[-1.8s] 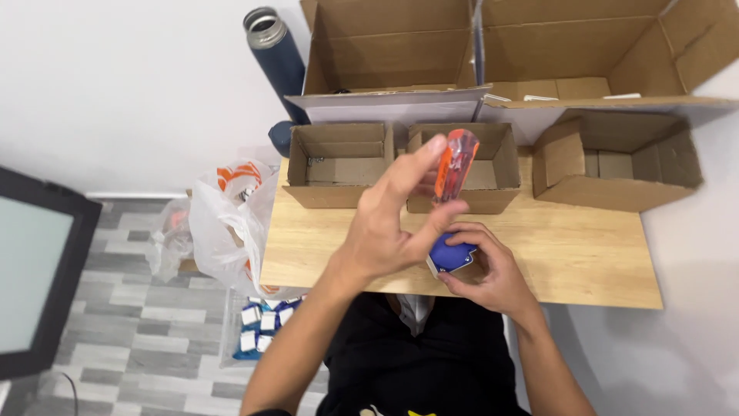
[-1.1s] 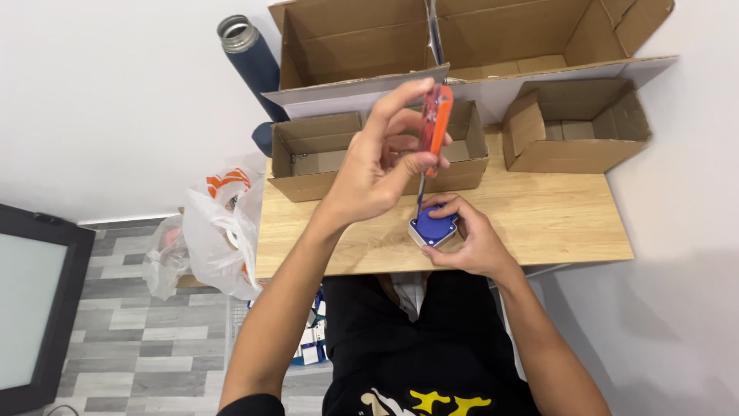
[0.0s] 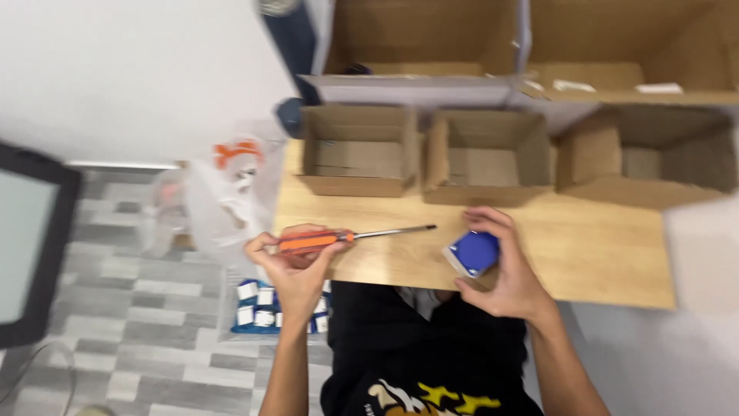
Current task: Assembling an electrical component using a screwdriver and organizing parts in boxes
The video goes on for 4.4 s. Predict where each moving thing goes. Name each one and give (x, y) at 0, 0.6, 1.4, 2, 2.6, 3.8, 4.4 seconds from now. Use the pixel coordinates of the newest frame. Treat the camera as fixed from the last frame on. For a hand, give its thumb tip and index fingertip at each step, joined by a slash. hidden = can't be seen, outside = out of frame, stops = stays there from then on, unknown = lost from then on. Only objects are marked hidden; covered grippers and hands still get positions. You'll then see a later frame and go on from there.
orange-handled screwdriver: (352, 237) (382, 243) (395, 239) stops
assembled blue and white socket: (472, 254) (472, 256) (474, 256) (467, 256) (468, 252) (451, 292) (315, 311)
left hand: (342, 246)/(281, 243) (372, 255)/(352, 245) (387, 247)/(373, 237) (474, 278)/(455, 220) (466, 273)/(446, 212) (476, 323)/(447, 253) (360, 327)/(316, 279)
right hand: (455, 279)/(470, 226) (448, 282)/(482, 227) (459, 277)/(484, 228) (458, 279)/(473, 238) (469, 284)/(494, 226) (469, 287)/(445, 243) (448, 294)/(433, 269)

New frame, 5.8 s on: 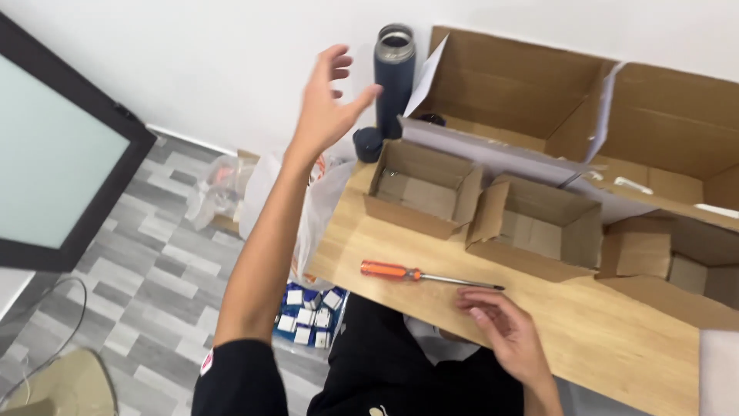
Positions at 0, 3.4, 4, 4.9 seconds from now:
dark blue thermos bottle: (394, 81) outside (392, 64) (397, 79)
left hand: (375, 93)/(346, 53) outside (415, 69)/(383, 42) (434, 58)/(413, 19)

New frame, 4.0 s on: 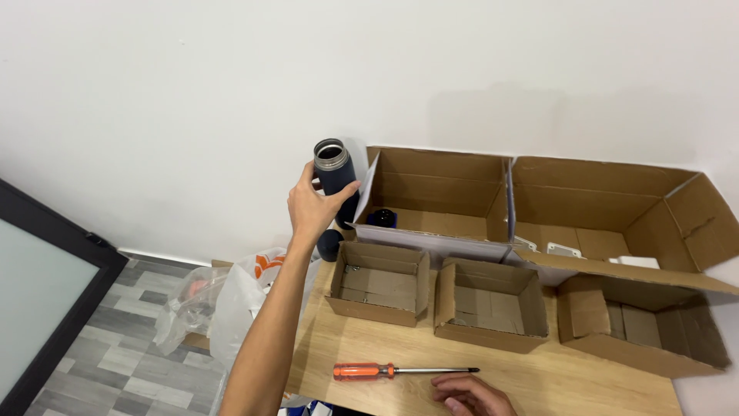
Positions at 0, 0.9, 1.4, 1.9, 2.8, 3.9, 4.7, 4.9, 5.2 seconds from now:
blue socket cover with black insert: (382, 218) (382, 218) hidden hidden (467, 253) (482, 396) (485, 396) (484, 393) (488, 385)
black rubber gasket: hidden hidden hidden hidden hidden hidden (654, 355) (571, 364) (519, 399)
left hand: (356, 183)/(328, 165) (363, 180)/(340, 157) (462, 243)/(449, 227) (432, 232)/(431, 212) (455, 280)/(457, 227) outside/(479, 381) outside/(482, 389) outside/(480, 388) outside/(486, 379)
right hand: (446, 402)/(437, 390) (447, 406)/(437, 395) (452, 408)/(440, 396) (453, 409)/(441, 402) (464, 413)/(454, 410) (602, 314)/(606, 312) (659, 355)/(674, 353) (598, 385)/(609, 372) (540, 402)/(539, 392)

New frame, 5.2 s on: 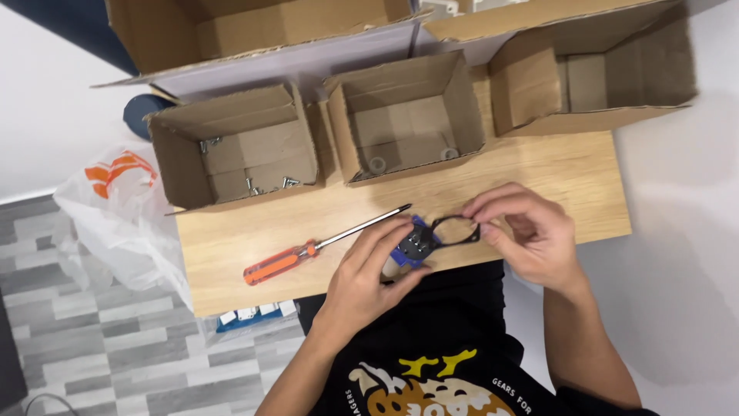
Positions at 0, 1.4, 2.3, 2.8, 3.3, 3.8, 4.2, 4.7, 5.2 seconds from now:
black rubber gasket: (454, 231) (411, 237) (408, 232) (408, 231) (408, 233) (409, 235) (407, 237) stops
left hand: (424, 263)/(413, 228) (410, 247)/(411, 250) (413, 252)/(405, 241) (403, 254)/(407, 257) (396, 252)/(404, 256) (407, 254)/(404, 255) (404, 257)/(395, 248) (396, 256)/(391, 233) (399, 246)/(389, 241)
right hand: (476, 226)/(475, 215) (432, 238)/(428, 243) (429, 233)/(424, 238) (429, 235)/(425, 243) (429, 236)/(426, 241) (434, 249)/(427, 247) (427, 222)/(413, 212) (425, 223)/(420, 217) (422, 229)/(421, 222)

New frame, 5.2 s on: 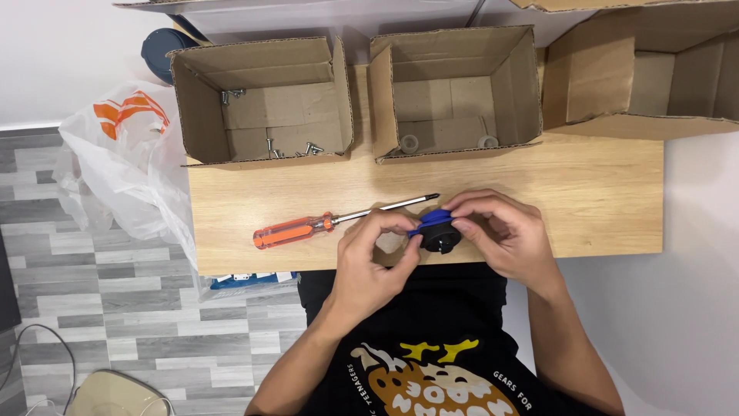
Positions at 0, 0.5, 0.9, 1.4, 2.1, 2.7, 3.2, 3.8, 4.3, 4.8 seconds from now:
blue socket cover with black insert: (436, 231) (438, 237) (441, 236) (440, 239) (424, 257) (387, 253) (383, 255) (386, 254) (389, 249) (406, 261)
black rubber gasket: (436, 231) (438, 237) (442, 236) (441, 239) (425, 259) hidden hidden hidden hidden hidden
white plastic socket housing: hidden hidden hidden hidden outside outside outside outside (535, 196) (469, 244)
left hand: (422, 235)/(414, 229) (424, 234)/(427, 226) (450, 265)/(435, 213) (444, 260)/(437, 213) (424, 298)/(417, 219) (406, 271)/(400, 227) (404, 273)/(398, 231) (407, 273)/(394, 224) (413, 270)/(395, 221) (427, 289)/(408, 237)
right hand: (449, 221)/(448, 214) (448, 226)/(448, 221) (461, 218)/(458, 213) (462, 217)/(456, 214) (444, 281)/(442, 242) outside (546, 2)/outside outside (534, 244)/(596, 155) (467, 272)/(480, 212)

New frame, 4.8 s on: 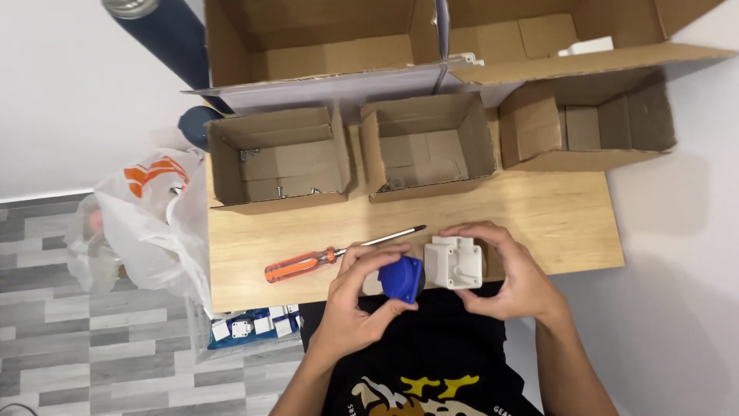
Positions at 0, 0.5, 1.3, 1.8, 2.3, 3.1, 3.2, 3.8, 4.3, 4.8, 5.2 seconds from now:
blue socket cover with black insert: (400, 278) (431, 268) (485, 256) (471, 254) (473, 255) (473, 258) (470, 258) (460, 260) stops
white plastic socket housing: (453, 262) (464, 249) (462, 256) (460, 256) (462, 257) (468, 260) (466, 260) (457, 265) (451, 269) stops
left hand: (419, 303)/(399, 257) (438, 288)/(434, 257) (471, 287)/(461, 221) (473, 283)/(457, 224) (476, 285)/(456, 225) (478, 277)/(477, 240) (474, 277)/(479, 242) (474, 290)/(477, 247) (465, 289)/(472, 249) stops
right hand: (454, 289)/(458, 234) (464, 296)/(474, 230) (472, 281)/(496, 251) (461, 279)/(478, 251) (467, 275)/(468, 255) (476, 293)/(494, 252) (476, 290)/(492, 252) (473, 279)/(480, 244) (273, 169)/(275, 164) (274, 141)/(278, 143) (263, 147)/(265, 149)

